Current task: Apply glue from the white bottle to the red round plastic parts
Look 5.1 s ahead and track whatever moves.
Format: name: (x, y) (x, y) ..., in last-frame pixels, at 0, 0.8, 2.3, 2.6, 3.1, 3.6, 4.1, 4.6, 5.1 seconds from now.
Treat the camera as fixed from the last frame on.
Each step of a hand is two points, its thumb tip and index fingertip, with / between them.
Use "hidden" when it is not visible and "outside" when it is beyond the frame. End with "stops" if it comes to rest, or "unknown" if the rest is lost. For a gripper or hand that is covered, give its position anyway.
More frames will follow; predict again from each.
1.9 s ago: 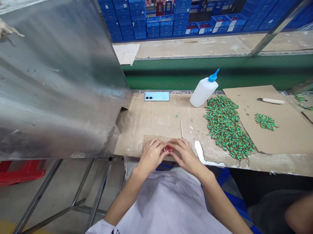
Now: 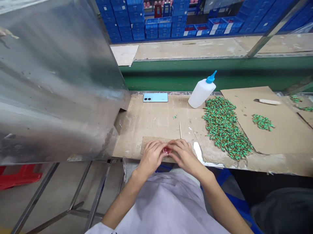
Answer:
right hand: (170, 153)/(166, 147) (169, 153)/(166, 147) (169, 153)/(166, 148) (168, 154)/(166, 147) (169, 153)/(166, 146) (181, 151)/(177, 145) (184, 150)/(180, 145) (182, 151)/(178, 146) (167, 152)/(166, 146)

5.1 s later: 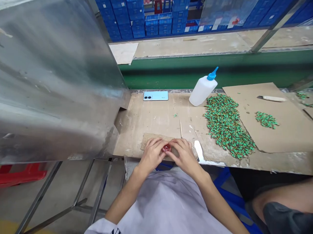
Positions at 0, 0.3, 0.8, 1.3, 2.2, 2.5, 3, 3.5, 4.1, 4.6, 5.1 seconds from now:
left hand: (166, 150)/(169, 144) (165, 151)/(168, 143) (147, 152)/(146, 142) (147, 157)/(149, 153) (147, 158)/(149, 155) (146, 160)/(149, 155) (139, 166)/(145, 160) (129, 163)/(122, 146) (126, 160)/(129, 145) (157, 171)/(158, 155) (166, 168)/(165, 150)

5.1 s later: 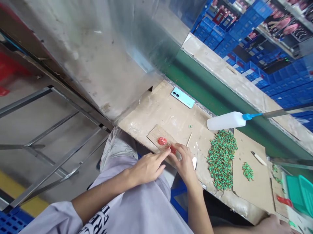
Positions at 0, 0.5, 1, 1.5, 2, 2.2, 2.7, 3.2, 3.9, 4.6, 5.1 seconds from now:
white glue bottle with blue nozzle: (227, 121) (227, 121) (227, 121) (227, 121) (227, 121) (227, 121) (227, 121) (227, 121) (227, 121) (232, 120) (209, 188)
left hand: (164, 165)/(172, 150) (163, 163)/(171, 150) (162, 163)/(171, 150) (162, 163)/(172, 151) (150, 152)/(158, 145) (147, 149)/(154, 144) (147, 148)/(154, 143) (152, 147)/(158, 142) (144, 140)/(150, 135) (151, 146)/(156, 139) (190, 189)/(189, 177)
right hand: (169, 153)/(170, 146) (169, 153)/(171, 145) (169, 156)/(175, 145) (172, 156)/(175, 149) (171, 151)/(174, 144) (174, 151)/(179, 144) (175, 153)/(181, 144) (172, 154)/(177, 146) (177, 152)/(184, 143) (227, 119)/(237, 120) (202, 184)/(203, 171)

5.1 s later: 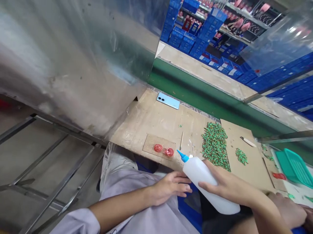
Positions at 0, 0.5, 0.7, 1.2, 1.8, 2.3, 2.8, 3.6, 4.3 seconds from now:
white glue bottle with blue nozzle: (208, 183) (207, 181) (207, 180) (207, 177) (205, 176) (205, 176) (206, 176) (206, 176) (201, 174)
left hand: (189, 189)/(187, 177) (197, 184)/(197, 177) (197, 183)/(198, 175) (197, 181)/(197, 176) (198, 181)/(195, 178) (198, 180)/(193, 176) (200, 182)/(193, 176) (198, 177)/(191, 176) (196, 179)/(189, 175)

